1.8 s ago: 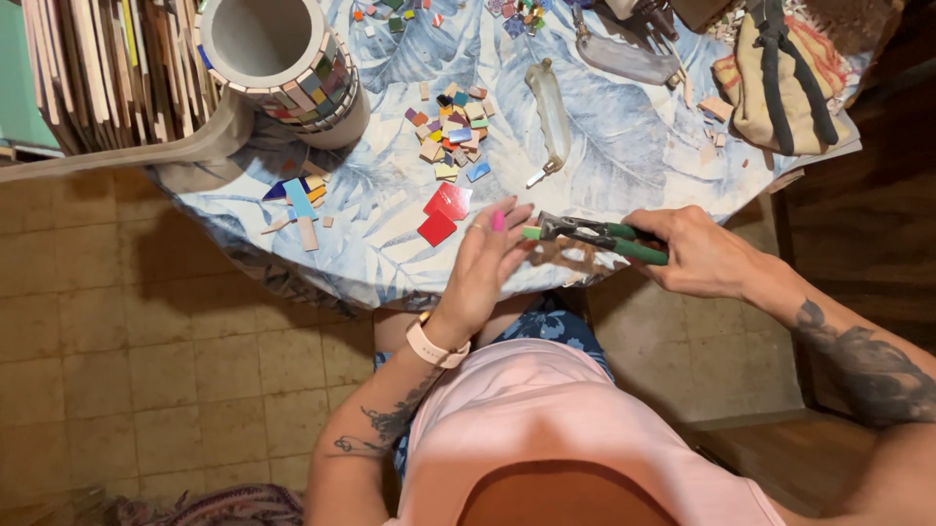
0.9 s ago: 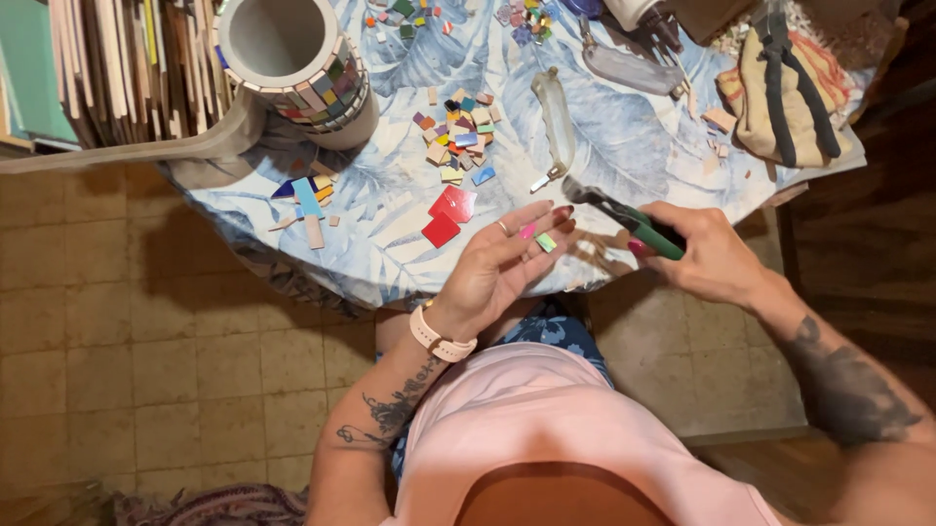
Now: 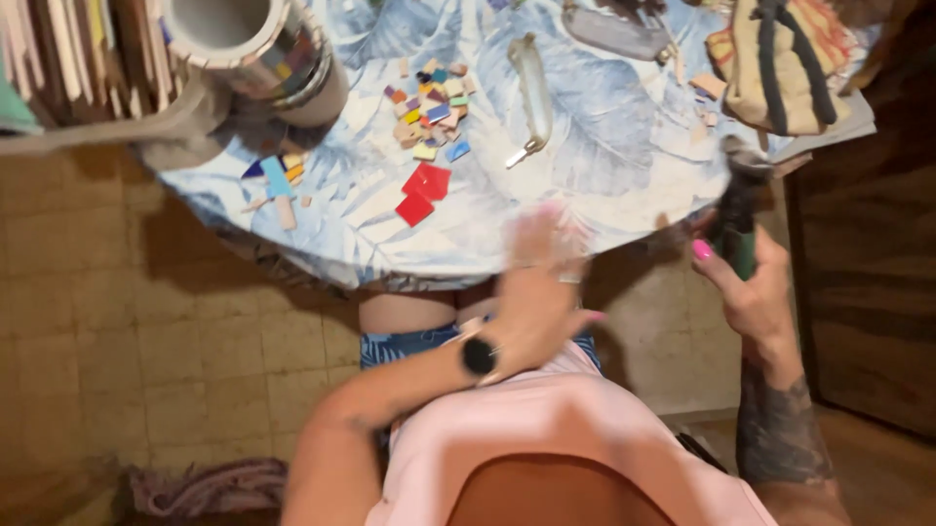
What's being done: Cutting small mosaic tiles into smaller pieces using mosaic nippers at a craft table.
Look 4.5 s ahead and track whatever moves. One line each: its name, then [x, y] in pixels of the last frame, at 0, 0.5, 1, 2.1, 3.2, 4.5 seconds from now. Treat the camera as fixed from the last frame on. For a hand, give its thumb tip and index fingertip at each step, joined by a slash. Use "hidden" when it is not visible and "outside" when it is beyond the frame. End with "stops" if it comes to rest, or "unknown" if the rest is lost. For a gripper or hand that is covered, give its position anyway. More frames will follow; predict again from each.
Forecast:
green-handled mosaic nippers: [740, 205] [687, 132] [653, 128] stops
square red tile: [414, 209] hidden hidden [487, 210] [480, 214] [472, 215]
translucent yellowish glass cutter: [531, 95] [531, 95] [531, 95] [577, 110] [601, 206] [546, 209]
left hand: [603, 317]/[584, 224] [463, 237]/[438, 223] [421, 225]/[408, 215] [454, 219]/[476, 203] [484, 222]/[471, 213] [473, 242]/[445, 198]
right hand: [696, 245]/[701, 229] [659, 177]/[720, 126] [689, 101]/[728, 90] [569, 78]/[584, 93] [591, 209]/[579, 163] [564, 170]/[522, 179]

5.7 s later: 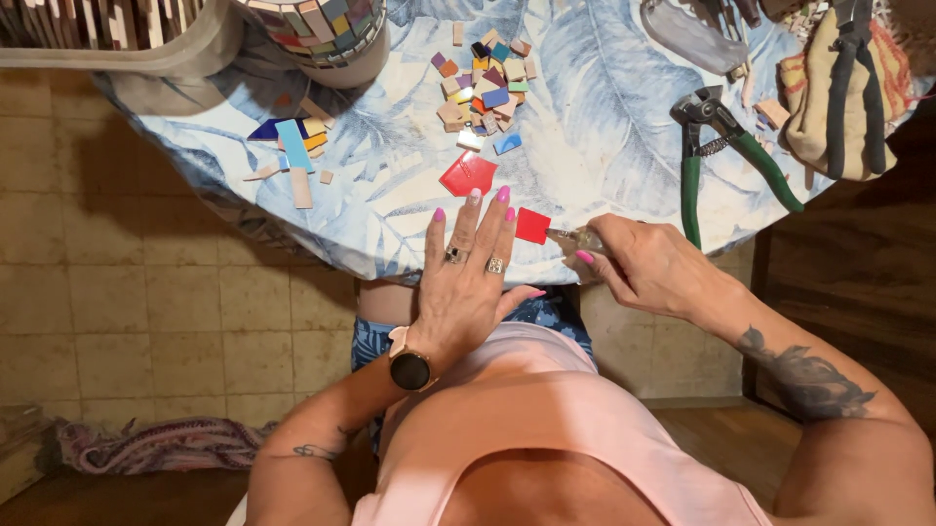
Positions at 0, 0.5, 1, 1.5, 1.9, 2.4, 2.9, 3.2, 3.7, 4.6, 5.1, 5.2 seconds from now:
square red tile: [532, 226] [532, 226] [528, 225] [529, 224] [529, 225] [529, 226] [529, 226] [530, 231] [541, 232] [595, 271] [601, 289] [597, 288]
translucent yellowish glass cutter: [588, 243] [584, 242] [581, 243] [578, 243] [576, 241] [569, 241] [565, 237] [566, 233] [618, 222] [617, 161] stops
black-handled running pliers: [853, 85] [853, 85] [853, 85] [853, 85] [853, 85] [853, 85] [853, 85] [853, 85] [853, 85] [857, 70] outside outside
left hand: [544, 289]/[513, 211] [540, 287]/[517, 209] [537, 293]/[514, 215] [537, 291]/[515, 215] [537, 291]/[516, 215] [537, 293]/[516, 216] [537, 296]/[516, 218] [543, 304]/[515, 217] [520, 260]/[515, 209] [590, 278]/[585, 267] [597, 287]/[594, 271] [587, 285]/[587, 263]
right hand: [589, 259]/[592, 230] [588, 262]/[596, 239] [584, 262]/[597, 243] [582, 262]/[596, 243] [579, 261]/[593, 239] [573, 260]/[587, 238] [560, 260]/[577, 237] [559, 252]/[575, 234] [663, 236]/[666, 208] [840, 112]/[868, 126] outside outside

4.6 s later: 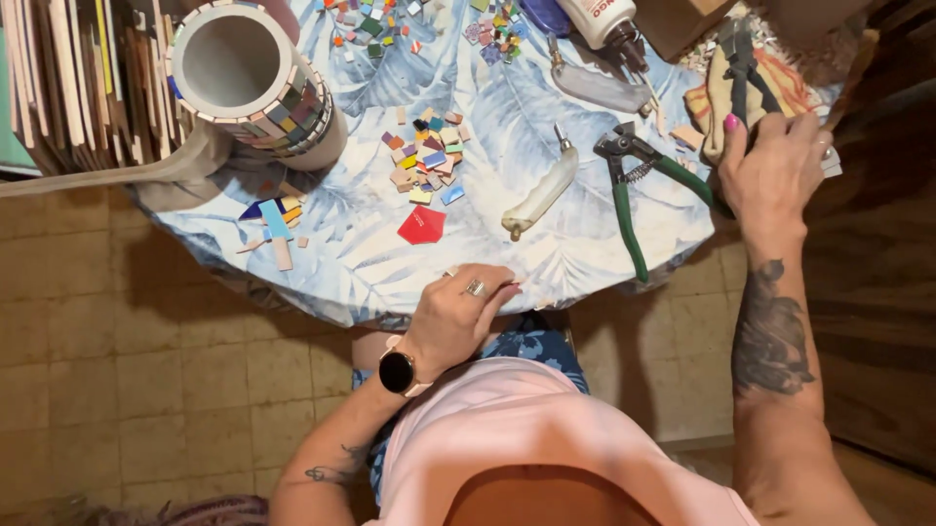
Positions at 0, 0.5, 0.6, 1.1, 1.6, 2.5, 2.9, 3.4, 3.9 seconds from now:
square red tile: [515, 282] [516, 295] [513, 294] [466, 263] [458, 262] [472, 266] [471, 263] [476, 266] [464, 265]
black-handled running pliers: [744, 88] [929, 133] [934, 179] [599, 209] [575, 259] [546, 272] [545, 273] [548, 278] [581, 259]
left hand: [514, 289]/[509, 281] [515, 294]/[512, 282] [507, 294]/[504, 275] [453, 264]/[456, 241] [446, 259]/[447, 242] [456, 265]/[457, 250] [458, 261]/[458, 262] [465, 262]/[463, 266] [455, 258]/[456, 261]
right hand: [738, 123]/[770, 132] [907, 169]/[883, 185] [900, 220]/outside [591, 265]/[585, 260] [607, 294]/[615, 308] [585, 303]/[582, 298] [584, 309]/[581, 298] [586, 311]/[579, 298] [623, 296]/[617, 294]

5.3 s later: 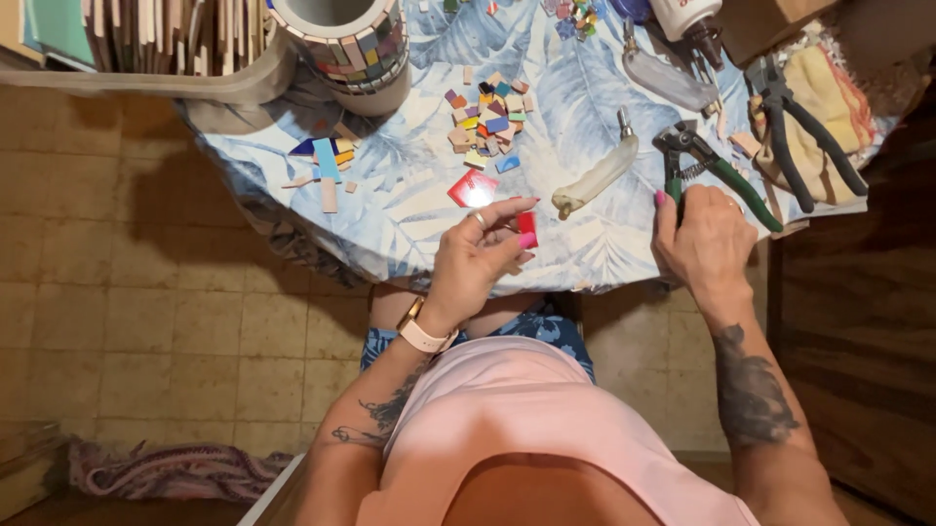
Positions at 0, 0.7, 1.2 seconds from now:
green-handled mosaic nippers: [696, 168] [733, 184] [645, 247]
square red tile: [526, 229] [552, 223] [589, 229]
left hand: [528, 237]/[524, 202] [548, 224]/[551, 209] [581, 229]/[586, 216]
right hand: [663, 202]/[688, 213] [698, 219]/[708, 180] [682, 273]/[664, 245]

